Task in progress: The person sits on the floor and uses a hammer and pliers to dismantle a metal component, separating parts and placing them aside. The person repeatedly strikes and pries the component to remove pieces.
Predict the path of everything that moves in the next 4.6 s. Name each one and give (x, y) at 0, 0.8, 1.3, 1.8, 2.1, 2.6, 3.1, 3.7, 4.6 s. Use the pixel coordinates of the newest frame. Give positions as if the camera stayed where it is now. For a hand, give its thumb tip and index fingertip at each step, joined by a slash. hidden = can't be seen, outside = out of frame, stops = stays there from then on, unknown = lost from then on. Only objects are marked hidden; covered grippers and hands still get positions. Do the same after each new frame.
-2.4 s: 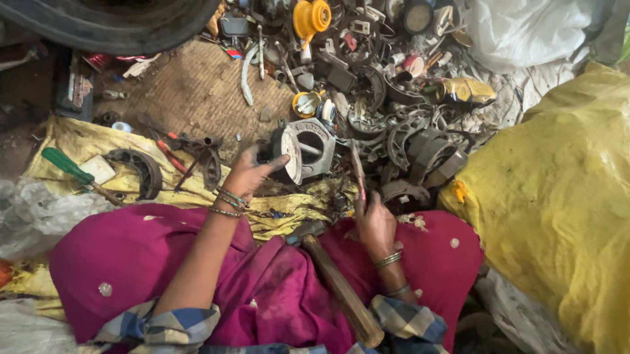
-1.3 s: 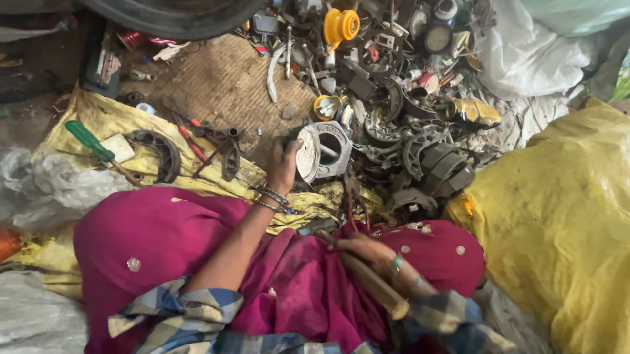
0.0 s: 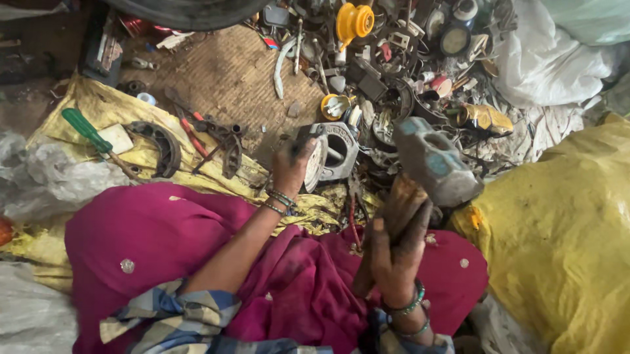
wooden-handled hammer: (408, 202) (364, 213) (424, 209) (362, 219) (404, 213) (371, 226) (354, 243) (353, 253) (361, 247)
round black finned metal housing: (309, 161) (313, 167) (310, 166) (311, 166) (313, 166) (306, 166) (336, 193) (297, 239) (312, 196)
left hand: (312, 142)/(306, 148) (315, 149)/(305, 152) (313, 146)/(304, 149) (313, 144)/(306, 148) (315, 147)/(305, 152) (307, 144)/(299, 148) (314, 149)/(302, 149) (313, 222)/(302, 211) (310, 178)/(303, 163)
right hand: (376, 226)/(420, 199) (353, 222)/(378, 195) (388, 227)/(434, 201) (356, 225)/(380, 198) (369, 231)/(400, 208) (364, 224)/(390, 192) (348, 219)/(353, 211) (354, 228)/(348, 225) (362, 223)/(353, 226)

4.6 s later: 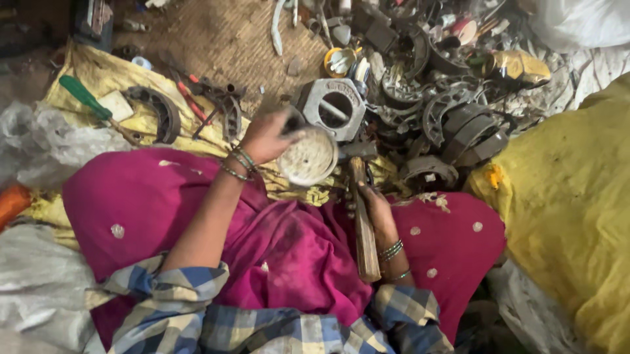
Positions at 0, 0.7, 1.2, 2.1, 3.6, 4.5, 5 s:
wooden-handled hammer: (361, 208) (358, 208) (358, 209) (358, 204) (347, 227) (319, 229) (319, 229)
red-handled pliers: (351, 169) (351, 169) (351, 169) (351, 169) (351, 169) (355, 152) (363, 123)
round black finned metal housing: (306, 154) (311, 107) (322, 110) (296, 102) (325, 129) (308, 101) (283, 75)
left hand: (303, 135)/(295, 119) (287, 98)/(288, 101) (314, 112)/(304, 95) (270, 98)/(285, 106) (316, 116)/(289, 106) (286, 89)/(285, 101) (266, 74)/(262, 80)
right hand: (361, 184)/(353, 187) (357, 183)/(349, 187) (357, 184)/(350, 185) (351, 187)/(349, 183) (340, 205)/(336, 204) (351, 170)/(367, 174) (366, 164)/(359, 134)

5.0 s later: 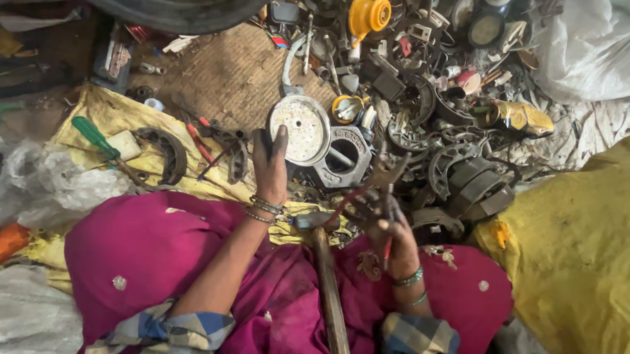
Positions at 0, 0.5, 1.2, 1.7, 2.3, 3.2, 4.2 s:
red-handled pliers: (379, 197) (345, 195) (343, 199) (342, 198) (343, 203) (345, 214) (345, 214)
round black finned metal housing: (298, 131) (316, 146) (323, 148) (325, 148) (326, 153) (336, 170) (321, 157)
left hand: (282, 131)/(278, 134) (313, 144)/(296, 144) (328, 155)/(305, 142) (324, 154)/(308, 140) (327, 156)/(309, 149) (330, 175)/(324, 163) (319, 144)/(304, 142)
right hand: (379, 225)/(372, 192) (347, 219)/(343, 203) (350, 214)/(342, 208) (342, 219)/(342, 209) (345, 234)/(339, 220) (342, 231)/(339, 217) (357, 232)/(346, 223)

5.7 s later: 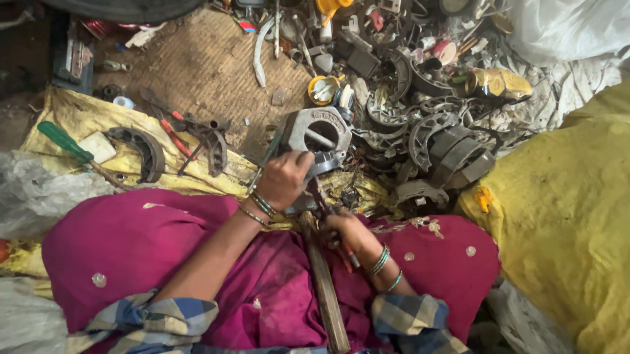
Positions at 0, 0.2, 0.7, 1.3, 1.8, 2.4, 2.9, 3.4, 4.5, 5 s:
red-handled pliers: (326, 211) (321, 195) (329, 185) (344, 183) (359, 153) (381, 143) (362, 147) (326, 182) (370, 159) (370, 164)
round black finned metal housing: (317, 163) (307, 149) (286, 153) (302, 156) (312, 153) (310, 151) (310, 151) (312, 153) (313, 156) (315, 157)
left hand: (307, 164)/(305, 155) (303, 153)/(290, 147) (270, 146)/(270, 144) (289, 155)/(292, 155) (308, 171)/(284, 167) (308, 170)/(285, 166) (309, 172)/(285, 166) (309, 172)/(287, 168) (306, 170)/(296, 168) (307, 167)/(293, 169)
right hand: (325, 222)/(324, 222) (326, 219)/(323, 207) (332, 212)/(329, 190) (341, 203)/(356, 177) (348, 190)/(378, 161) (357, 185)/(382, 153) (350, 185)/(365, 154) (334, 203)/(353, 164) (344, 197)/(378, 167) (357, 203)/(354, 187)

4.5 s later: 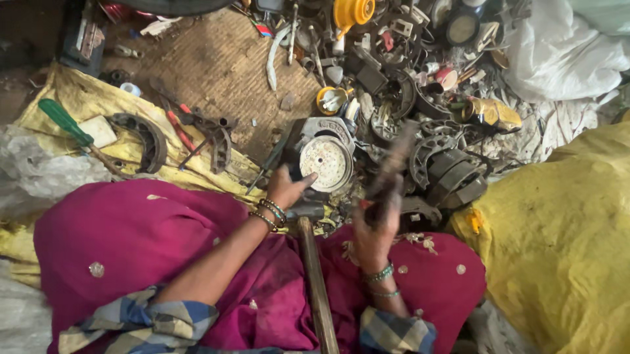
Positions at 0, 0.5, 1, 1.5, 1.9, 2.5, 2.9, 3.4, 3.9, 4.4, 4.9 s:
red-handled pliers: (390, 172) (388, 176) (356, 192) (347, 186) (362, 175) (375, 183) (358, 213) (363, 225) stops
round black finned metal housing: (322, 162) (323, 164) (324, 163) (322, 161) (321, 160) (323, 163) (322, 148) (333, 166) (337, 175) (352, 124) (310, 101)
orange disc with white spots: hidden hidden hidden hidden hidden hidden hidden hidden hidden (326, 169) (339, 195)
left hand: (315, 175)/(303, 172) (315, 173)/(300, 173) (315, 172)/(301, 171) (312, 170)/(299, 171) (311, 169)/(298, 170) (309, 167)/(294, 163) (310, 155)/(295, 146) (304, 163)/(312, 161) (314, 193)/(299, 188) (319, 145)/(308, 144) (295, 152)/(293, 129)
right hand: (352, 205)/(389, 180) (364, 212)/(362, 197) (358, 211)/(356, 194) (347, 206)/(344, 194) (353, 203)/(349, 190) (370, 204)/(374, 195) (359, 215)/(372, 200) (360, 212)/(370, 193) (351, 198)/(372, 171) (390, 177)/(403, 144) (347, 179)/(354, 156)

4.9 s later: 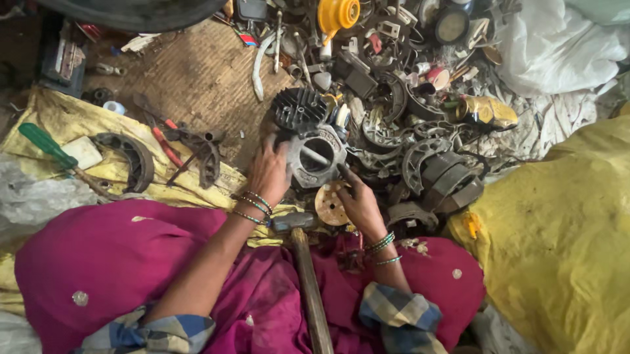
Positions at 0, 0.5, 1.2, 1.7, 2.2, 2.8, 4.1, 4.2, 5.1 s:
round black finned metal housing: (299, 110) (301, 110) (279, 85) (291, 93) (290, 93) (259, 110) hidden hidden hidden
orange disc with white spots: (334, 204) (337, 199) (331, 186) (314, 196) (309, 204) (309, 204) (311, 201) (314, 196) (316, 193)
left hand: (288, 162)/(284, 139) (311, 152)/(303, 113) (235, 86)/(248, 87) (247, 90)/(259, 87) (248, 98)/(258, 91) (222, 140)/(219, 130) outside outside (311, 188)/(307, 177)
right hand: (341, 187)/(347, 163) (347, 192)/(349, 179) (348, 182)/(348, 178) (336, 186)/(330, 186) (327, 194)/(328, 189) (327, 200)/(331, 188) (333, 196)/(329, 189) (339, 197)/(335, 189) (338, 202)/(336, 194)

